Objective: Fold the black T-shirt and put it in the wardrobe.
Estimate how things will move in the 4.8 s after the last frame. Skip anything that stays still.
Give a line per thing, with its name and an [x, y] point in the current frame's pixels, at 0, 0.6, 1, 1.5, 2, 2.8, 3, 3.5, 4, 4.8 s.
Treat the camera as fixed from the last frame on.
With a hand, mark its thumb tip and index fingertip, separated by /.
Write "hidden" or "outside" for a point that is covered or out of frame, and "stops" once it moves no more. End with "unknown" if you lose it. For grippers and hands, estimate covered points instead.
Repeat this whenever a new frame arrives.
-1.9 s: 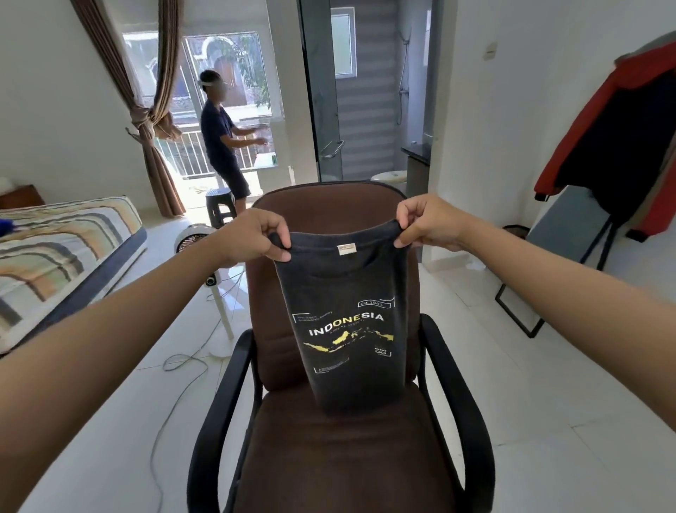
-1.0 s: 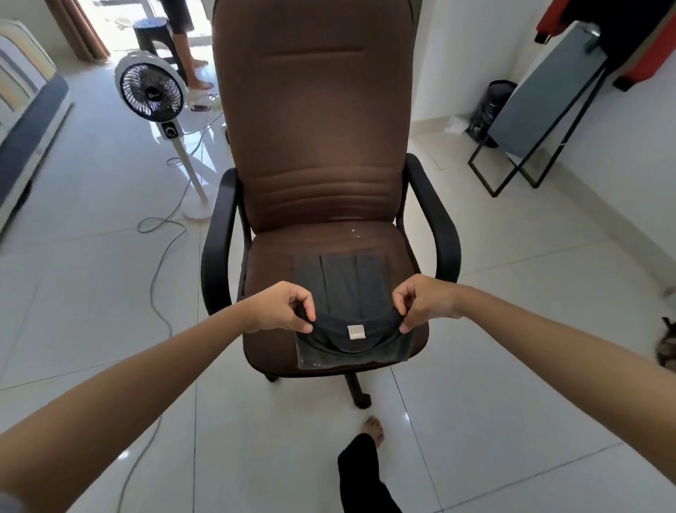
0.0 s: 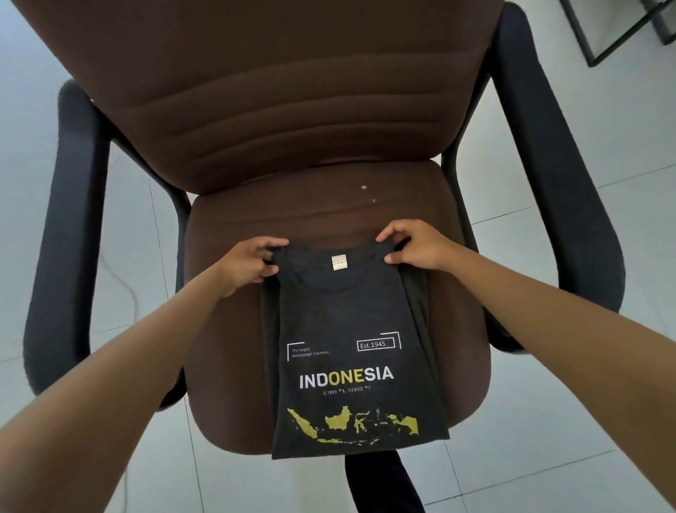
left hand: [274, 271]/[289, 246] [274, 263]/[293, 245] [264, 279]/[286, 262] [253, 278]/[279, 260] [286, 277]/[274, 254] [265, 307]/[275, 278] [235, 334]/[242, 304] unknown
right hand: [385, 262]/[378, 244] [384, 257]/[382, 244] [387, 261]/[380, 250] [390, 266]/[391, 256] [386, 274]/[396, 256] [385, 290]/[378, 255] [382, 301]/[371, 256] unknown

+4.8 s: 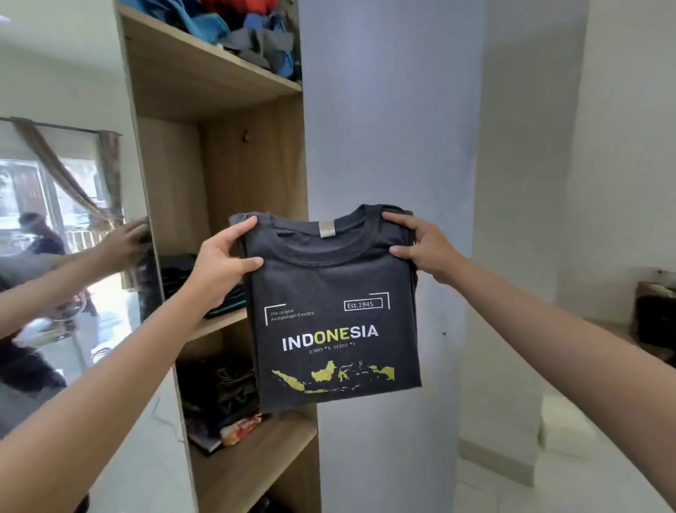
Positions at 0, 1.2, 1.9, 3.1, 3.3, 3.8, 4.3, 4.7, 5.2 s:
black Indonesia T-shirt: [333, 310] [225, 275] [212, 304] [223, 279] [223, 279] [223, 279] [223, 279] [223, 279] hidden
white wardrobe door: [391, 169] [391, 169] [391, 169] [391, 169] [391, 169] [391, 169] [448, 239] [432, 252] [327, 264]
left hand: [263, 264]/[258, 221] [172, 233]/[159, 208] [163, 283]/[151, 267] [265, 280]/[248, 262] [307, 307]/[289, 287] [439, 281]/[433, 266] [475, 282]/[474, 269] [466, 298]/[464, 283] [337, 337]/[330, 315]
right hand: [392, 253]/[383, 216] [244, 221]/[235, 202] [229, 269]/[219, 255] [283, 262]/[277, 245] [326, 269]/[318, 252] [454, 255]/[451, 239] [468, 252]/[468, 235] [463, 267]/[463, 246] [331, 301]/[327, 262]

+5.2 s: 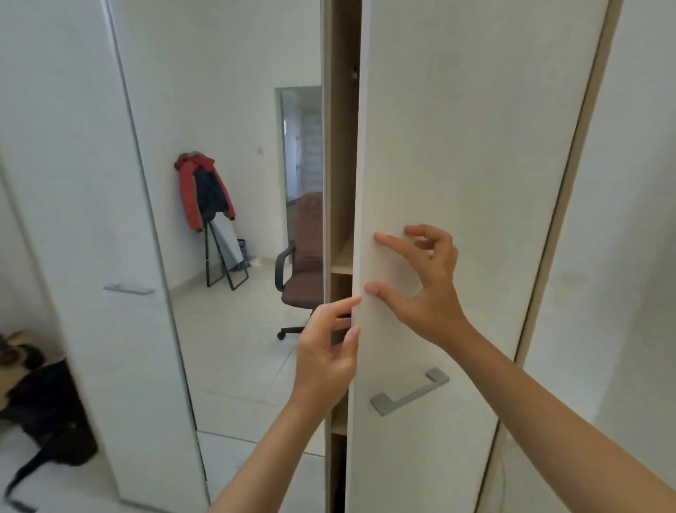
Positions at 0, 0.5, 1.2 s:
white wardrobe door: [459, 249] [448, 233] [446, 238]
left hand: [359, 327]/[359, 299] [327, 280]/[330, 248] [338, 287]/[332, 239]
right hand: [365, 283]/[379, 234] [353, 262]/[368, 218] [352, 259]/[364, 213]

